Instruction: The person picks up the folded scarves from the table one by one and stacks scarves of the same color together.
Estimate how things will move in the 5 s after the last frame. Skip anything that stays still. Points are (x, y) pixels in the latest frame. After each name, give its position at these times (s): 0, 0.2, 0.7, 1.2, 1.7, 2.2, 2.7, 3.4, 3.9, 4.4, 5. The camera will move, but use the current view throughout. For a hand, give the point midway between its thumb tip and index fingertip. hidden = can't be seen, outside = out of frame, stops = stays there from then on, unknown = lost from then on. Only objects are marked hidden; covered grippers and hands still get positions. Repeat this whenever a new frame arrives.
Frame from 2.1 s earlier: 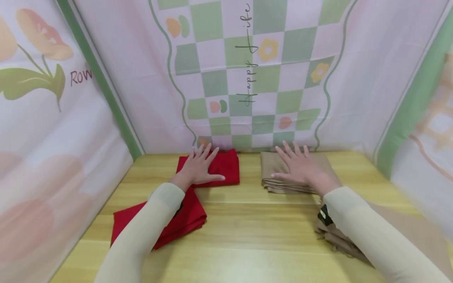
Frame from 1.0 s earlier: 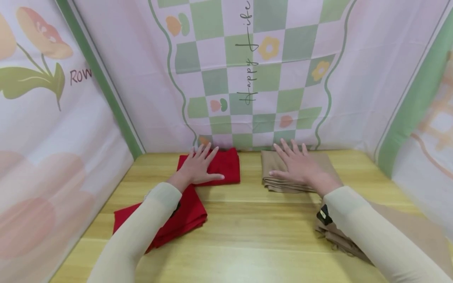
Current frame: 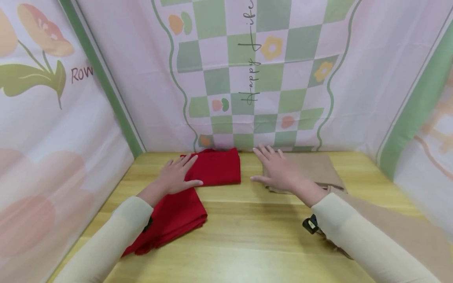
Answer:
left hand: (209, 169) (202, 172) (182, 181) (160, 192) (144, 201) (141, 208) (139, 212) (135, 211) (136, 213) (136, 217) (137, 217)
right hand: (261, 162) (257, 163) (244, 171) (227, 179) (217, 184) (208, 194) (204, 198) (204, 199) (204, 203) stops

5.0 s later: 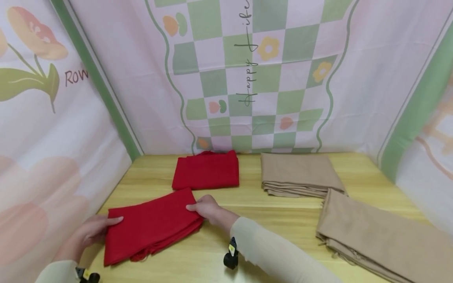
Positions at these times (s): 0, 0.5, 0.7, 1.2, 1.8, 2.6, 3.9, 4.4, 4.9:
folded red scarf: (153, 225) (152, 225) (151, 224) (152, 219) (161, 214) (172, 212) (191, 212) (196, 213) (199, 214)
left hand: (133, 221) (131, 219) (131, 217) (133, 206) (142, 203) (153, 198) (172, 195) (177, 195) (181, 196)
right hand: (198, 208) (195, 207) (194, 207) (197, 203) (205, 198) (216, 203) (234, 207) (238, 209) (241, 211)

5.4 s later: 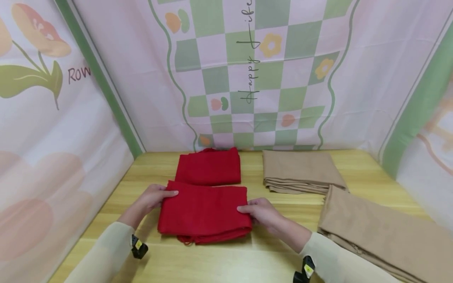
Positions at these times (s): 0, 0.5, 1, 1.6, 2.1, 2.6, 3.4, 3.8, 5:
left hand: (187, 194) (189, 195) (189, 197) (190, 197) (190, 198) (188, 197) (184, 195) (181, 193) (182, 174)
right hand: (247, 209) (249, 211) (250, 211) (251, 215) (252, 215) (253, 215) (259, 212) (262, 205) (251, 173)

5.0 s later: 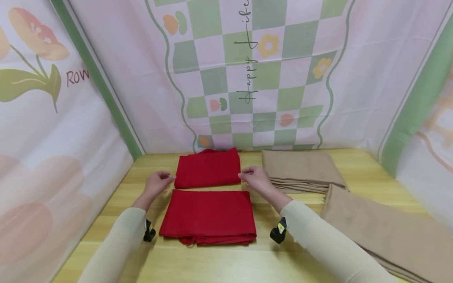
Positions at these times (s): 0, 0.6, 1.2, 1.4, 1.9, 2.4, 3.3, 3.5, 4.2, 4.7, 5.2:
left hand: (181, 176) (187, 173) (189, 173) (189, 174) (191, 178) (193, 177) (192, 174) (192, 174) (192, 171) (191, 168) (193, 166)
right hand: (250, 173) (247, 166) (247, 167) (247, 166) (247, 167) (244, 171) (244, 170) (243, 169) (244, 165) stops

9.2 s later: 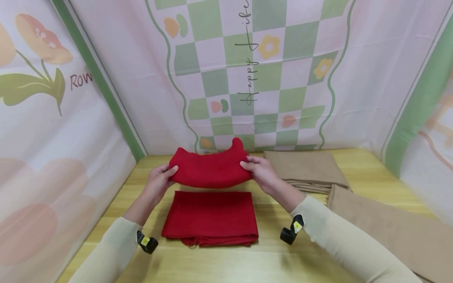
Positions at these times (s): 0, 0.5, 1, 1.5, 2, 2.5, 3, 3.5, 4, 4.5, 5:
folded red scarf: (210, 170) (211, 172) (210, 177) (209, 184) (209, 191) (210, 196) (210, 200) (210, 202) (210, 204) (210, 206) (210, 208)
left hand: (187, 165) (186, 169) (184, 174) (184, 179) (185, 187) (186, 191) (186, 196) (186, 200) (186, 204) (186, 208) (187, 214)
right hand: (252, 160) (253, 163) (253, 170) (253, 177) (253, 184) (253, 190) (252, 195) (254, 198) (255, 202) (256, 206) (256, 211)

